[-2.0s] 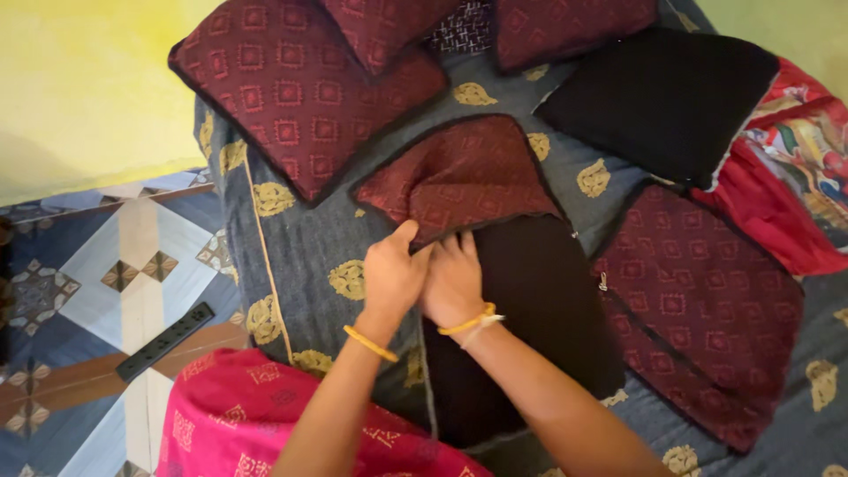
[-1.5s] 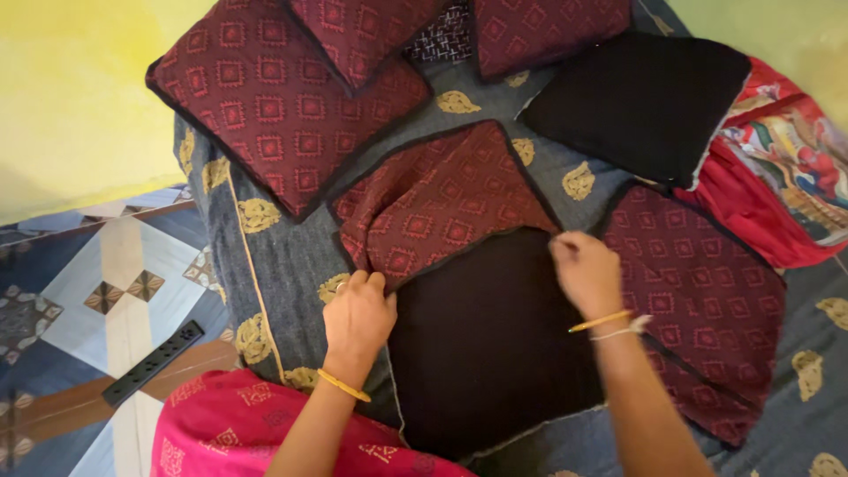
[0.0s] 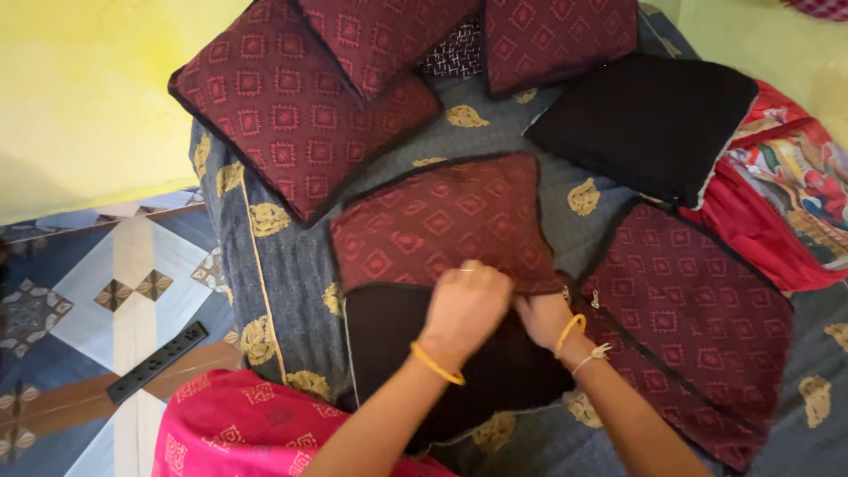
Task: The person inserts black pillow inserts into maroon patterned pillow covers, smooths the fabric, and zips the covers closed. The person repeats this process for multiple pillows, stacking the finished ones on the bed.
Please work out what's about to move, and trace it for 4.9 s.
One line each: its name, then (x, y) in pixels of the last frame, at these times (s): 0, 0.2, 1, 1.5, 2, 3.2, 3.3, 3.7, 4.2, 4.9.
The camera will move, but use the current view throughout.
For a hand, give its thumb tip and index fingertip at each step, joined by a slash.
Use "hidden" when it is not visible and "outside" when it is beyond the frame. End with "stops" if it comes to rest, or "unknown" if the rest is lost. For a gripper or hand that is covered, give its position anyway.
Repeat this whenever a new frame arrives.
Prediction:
maroon patterned pillow cover: (444, 228) (446, 229) (481, 205) (496, 216) (501, 203) (448, 213) (448, 206) (409, 173) (421, 214) (436, 208)
black pillow insert: (450, 342) (460, 346) (498, 336) (511, 330) (500, 323) (485, 308) (475, 306) (415, 310) (398, 319) (416, 293)
left hand: (496, 292)/(494, 288) (402, 282)/(373, 268) (440, 224)/(430, 229) (457, 268)/(439, 264) (477, 244)/(481, 224) (385, 308)/(373, 298) (375, 295)/(363, 284) (453, 211)/(476, 174) (503, 304)/(499, 296) (477, 301)/(495, 278)
right hand: (515, 306)/(513, 294) (526, 292)/(525, 268) (436, 320)/(455, 253) (453, 288)/(466, 239) (463, 276)/(482, 239) (574, 306)/(568, 284) (555, 309)/(555, 275) (443, 336)/(479, 265) (435, 307)/(444, 262) (509, 264)/(507, 261)

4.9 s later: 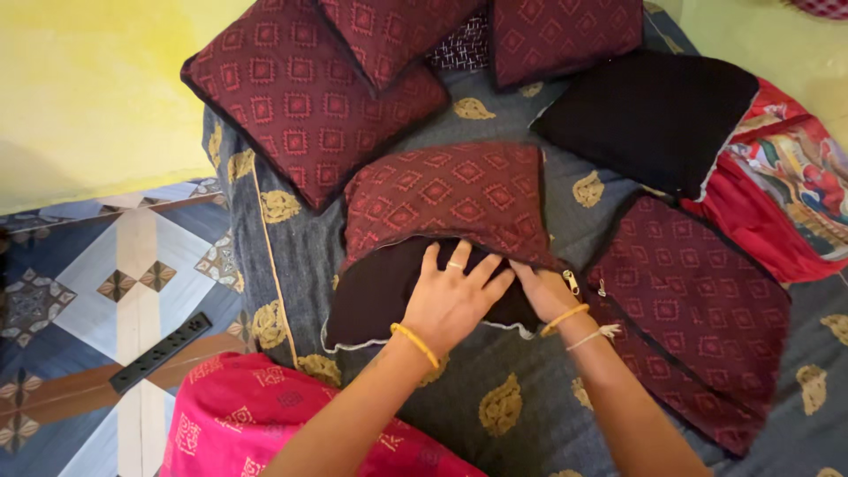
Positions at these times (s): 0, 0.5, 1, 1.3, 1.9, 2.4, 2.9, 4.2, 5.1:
maroon patterned pillow cover: (448, 201) (447, 190) (449, 197) (441, 203) (441, 200) (455, 196) (459, 178) (451, 190) (455, 221)
black pillow insert: (427, 285) (434, 269) (438, 276) (434, 282) (454, 280) (483, 277) (488, 249) (473, 257) (480, 281)
left hand: (491, 293)/(508, 270) (508, 258)/(524, 245) (509, 293)/(536, 283) (509, 306)/(508, 297) (460, 383)/(465, 365) (443, 321)/(435, 330) (465, 277)/(429, 295) (410, 291)/(389, 276) (399, 346)/(384, 338)
right hand: (518, 258)/(515, 256) (503, 343)/(505, 317) (515, 337)/(522, 314) (515, 318)/(522, 313) (532, 302)/(544, 287) (560, 305)/(559, 297) (467, 343)/(478, 315) (443, 274)/(439, 230) (419, 307)/(413, 290)

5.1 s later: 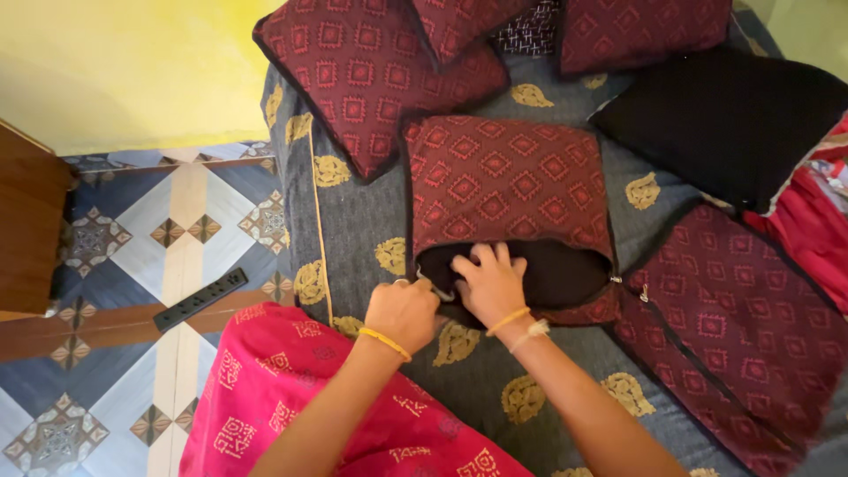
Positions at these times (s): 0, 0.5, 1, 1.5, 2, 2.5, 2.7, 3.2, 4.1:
black pillow insert: (523, 269) (530, 271) (518, 263) (514, 269) (498, 300) (509, 290) (519, 291) stops
left hand: (437, 320)/(423, 310) (433, 310)/(430, 305) (436, 298)/(425, 297) (535, 222)/(537, 205) (545, 252)/(540, 256) (486, 249)/(486, 242) (473, 255)/(475, 241) (453, 246)/(457, 244) (513, 270)/(492, 270)
right hand: (458, 286)/(456, 268) (446, 302)/(437, 281) (426, 270)/(428, 259) (495, 256)/(512, 231) (512, 220)/(522, 205) (499, 200)/(510, 183) (438, 258)/(441, 240) (430, 249)/(426, 240) (526, 200)/(540, 180)

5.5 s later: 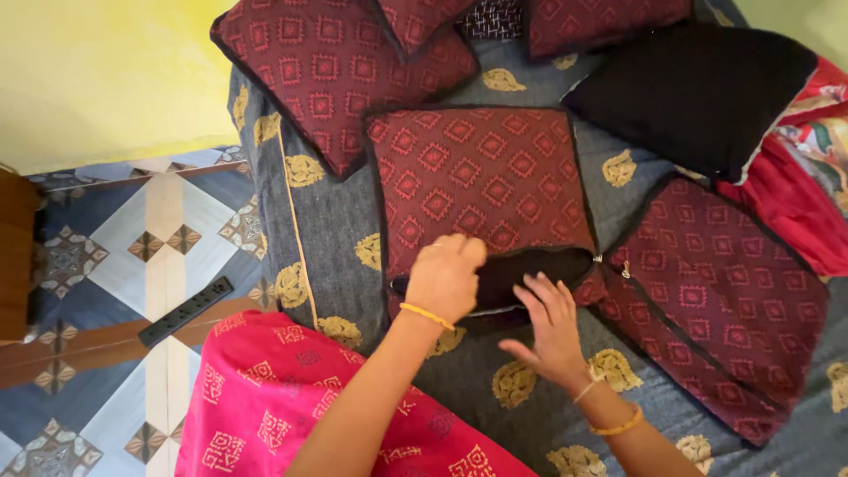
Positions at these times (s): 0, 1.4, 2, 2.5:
maroon patterned pillow cover: (480, 205) (465, 206) (456, 208) (466, 202)
black pillow insert: (501, 276) (463, 253) (463, 253) (489, 258)
left hand: (476, 277)/(475, 264) (437, 282)/(410, 278) (405, 259)/(387, 264) (387, 262)/(380, 249)
right hand: (501, 337)/(520, 288) (503, 243)/(508, 247) (495, 234)/(518, 250) (418, 289)/(409, 268)

